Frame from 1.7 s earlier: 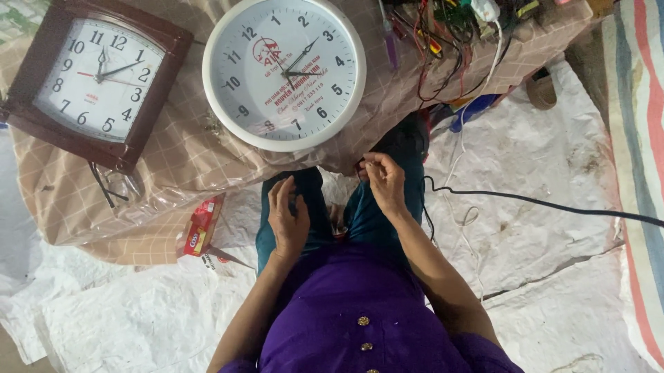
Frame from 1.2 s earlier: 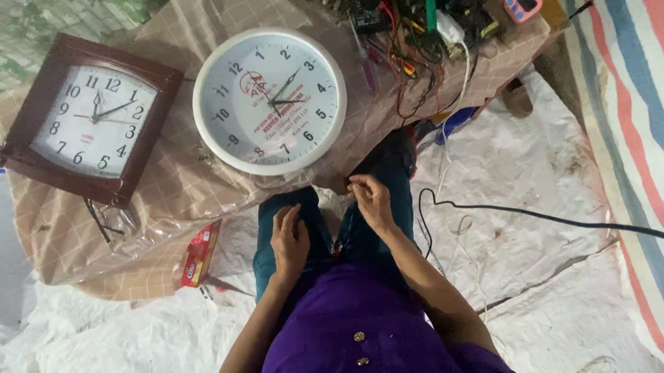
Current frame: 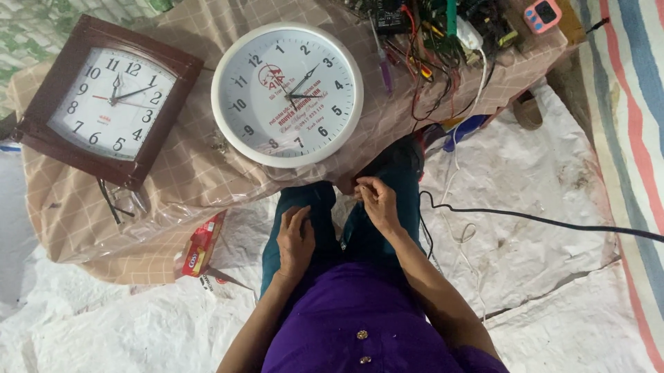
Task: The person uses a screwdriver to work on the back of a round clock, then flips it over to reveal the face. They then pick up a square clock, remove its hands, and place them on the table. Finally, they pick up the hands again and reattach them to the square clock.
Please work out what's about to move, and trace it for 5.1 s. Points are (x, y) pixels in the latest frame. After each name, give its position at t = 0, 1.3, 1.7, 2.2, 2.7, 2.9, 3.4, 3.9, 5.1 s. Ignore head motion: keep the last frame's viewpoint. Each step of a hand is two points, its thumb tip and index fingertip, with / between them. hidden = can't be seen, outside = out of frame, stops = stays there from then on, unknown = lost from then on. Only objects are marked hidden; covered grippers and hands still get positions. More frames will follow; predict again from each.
round white wall clock: (287, 95) (276, 103) (278, 100) (276, 103) (274, 101) (273, 100) (274, 102) (272, 102) (162, 117)
square brown-framed wall clock: (111, 102) (111, 102) (111, 102) (114, 110) (108, 109) (106, 108) (113, 107) (115, 108) (22, 108)
thin red second hand: (124, 104) (124, 104) (124, 104) (127, 109) (123, 109) (119, 107) (126, 105) (127, 102) (31, 100)
long black minute hand: (134, 93) (134, 93) (134, 93) (137, 99) (132, 99) (130, 97) (135, 94) (136, 92) (47, 85)
short black hour hand: (116, 86) (116, 86) (116, 86) (119, 93) (114, 93) (111, 91) (116, 91) (118, 90) (24, 81)
left hand: (307, 219)/(310, 205) (252, 175)/(235, 156) (165, 179)/(139, 162) (117, 175)/(81, 168) (116, 180)/(78, 174) (108, 176)/(77, 178) (99, 167)/(97, 169) (108, 147)/(123, 152) (18, 178)/(26, 177)
right hand: (362, 186)/(358, 182) (331, 126)/(344, 123) (317, 116)/(332, 116) (321, 116)/(332, 115) (323, 115)/(332, 115) (321, 114)/(331, 114) (321, 117)/(332, 112) (320, 115)/(333, 110) (207, 122)/(236, 126)

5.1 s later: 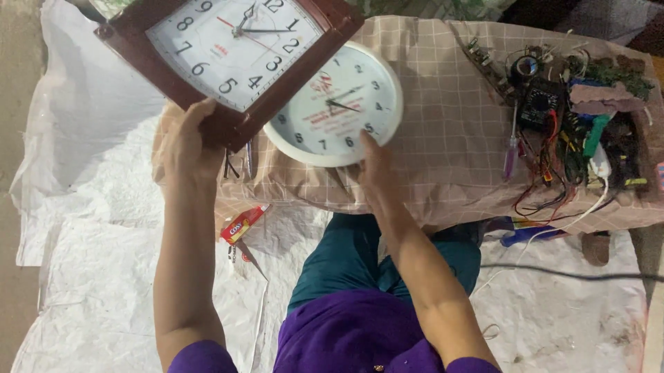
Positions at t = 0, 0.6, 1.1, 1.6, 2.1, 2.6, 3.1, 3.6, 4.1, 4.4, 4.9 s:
round white wall clock: (332, 104) (350, 121) (296, 81) stops
square brown-framed wall clock: (234, 39) (279, 76) (352, 94) (431, 125) (432, 143) (436, 144) stops
thin red second hand: (250, 38) (303, 78) (386, 104) (473, 141) (471, 155) (481, 155) (472, 139) stops
long black minute hand: (265, 31) (313, 72) (386, 95) (464, 128) (462, 139) (465, 139) stops
short black hour hand: (246, 18) (292, 55) (363, 77) (440, 111) (435, 128) stops
left hand: (211, 99)/(207, 98) (265, 146)/(259, 143) (341, 162)/(333, 160) (429, 190)/(419, 183) (397, 207)/(395, 192) (381, 174)/(370, 148) (393, 191)/(381, 149) stops
right hand: (361, 126)/(369, 137) (334, 121)/(343, 128) (414, 151)/(402, 147) (455, 190)/(472, 173) (476, 199)/(488, 182) (481, 189)/(499, 179) (456, 154)/(458, 150) (441, 145)/(442, 142) (439, 144)/(444, 144) (450, 141)/(448, 138) (439, 146)/(443, 145)

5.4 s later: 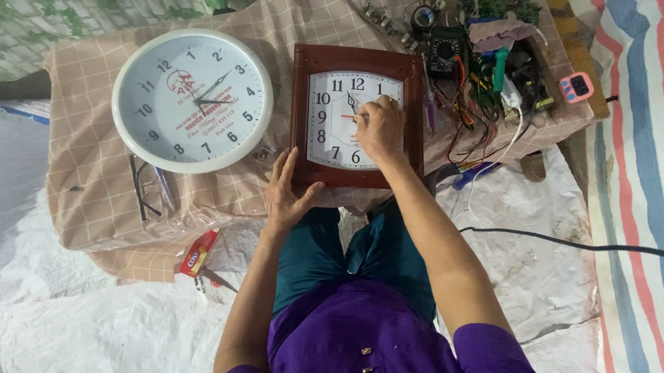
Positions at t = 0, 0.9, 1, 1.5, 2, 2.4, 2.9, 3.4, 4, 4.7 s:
thin red second hand: (349, 116) (349, 116) (349, 116) (349, 116) (349, 116) (366, 107) (375, 110) stops
long black minute hand: (374, 104) (374, 104) (374, 104) (374, 104) (378, 107) (381, 110) (384, 113) (372, 112) (381, 109) (392, 105)
left hand: (324, 183)/(296, 147) (180, 177)/(171, 168) (170, 185)/(172, 187) (174, 180)/(151, 175) (155, 172)/(137, 165) (310, 157)/(287, 133) (313, 156)/(298, 134) (312, 150)/(299, 129) stops
right hand: (361, 117)/(363, 116) (353, 153)/(353, 150) (356, 154)/(355, 150) (370, 128)/(368, 127) (356, 118)/(357, 118) (363, 117)/(365, 118) (378, 120)/(383, 105) (375, 120)/(371, 114) (360, 115)/(360, 114) (387, 128)/(387, 125)

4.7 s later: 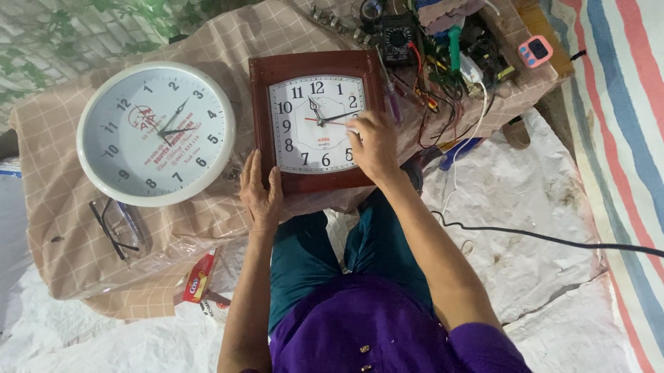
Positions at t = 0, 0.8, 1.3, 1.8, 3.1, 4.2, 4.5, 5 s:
thin red second hand: (329, 122) (345, 119) (338, 100) (339, 98) (336, 99) (334, 94) (336, 92) (255, 110)
left hand: (275, 167)/(257, 149) (326, 114)/(327, 114) (318, 112)/(317, 116) (315, 107)/(317, 115) (317, 112)/(318, 112) (316, 111)/(319, 106) (316, 113)/(319, 108) (248, 136)/(254, 132)
right hand: (350, 130)/(349, 127) (395, 184)/(408, 164) (388, 187)/(402, 165) (389, 194)/(398, 177) (390, 197)/(388, 183) (387, 197)/(387, 185) stops

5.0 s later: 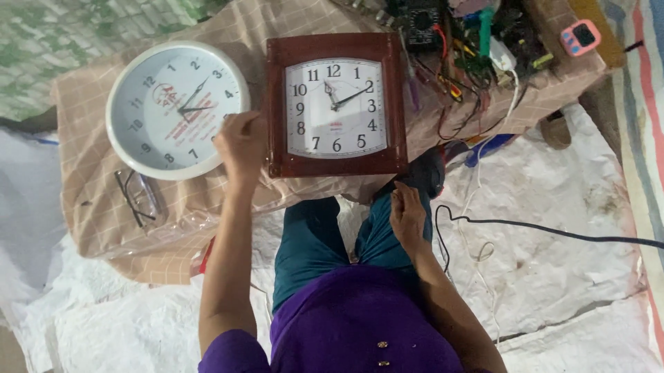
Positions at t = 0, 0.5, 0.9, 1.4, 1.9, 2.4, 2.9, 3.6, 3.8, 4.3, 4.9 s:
thin red second hand: (266, 95) (193, 109) (198, 108) (196, 120) stops
long black minute hand: (352, 97) (352, 97) (352, 97) (352, 97) (352, 99) (351, 100) (297, 111) (218, 126) (194, 131) (204, 117) (204, 117)
left hand: (257, 120)/(262, 117) (198, 125)/(201, 118) (185, 121)/(193, 120) (332, 113)/(330, 107) (330, 105)/(329, 110) (331, 105)/(331, 109) (290, 103)/(291, 105) (174, 133)/(180, 139) (189, 138)/(190, 142) (326, 117)/(316, 115) (332, 107)/(326, 111)

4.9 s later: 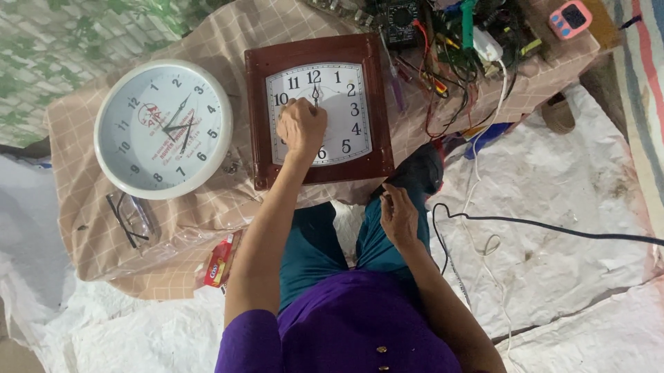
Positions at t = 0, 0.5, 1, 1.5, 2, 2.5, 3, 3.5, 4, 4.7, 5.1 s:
short black hour hand: (315, 94) (318, 92) (317, 90) (189, 139) (188, 146) stops
left hand: (319, 112)/(313, 117) (317, 112)/(313, 116) (306, 108)/(307, 114) (183, 148)/(186, 148) (180, 155)/(182, 154) (292, 148)/(291, 141) (319, 108)/(322, 112) (318, 115)/(321, 111) (318, 119)/(320, 108) (304, 152)/(299, 136) (286, 177)/(273, 161)
right hand: (382, 194)/(383, 184) (384, 194)/(384, 185) (385, 195)/(386, 182) (390, 192)/(390, 180) (408, 185)/(409, 173) (398, 140)/(399, 128) (376, 148)/(381, 131) (373, 145)/(378, 130) (376, 144)/(377, 128) (410, 103)/(418, 91) (404, 100)/(413, 91)

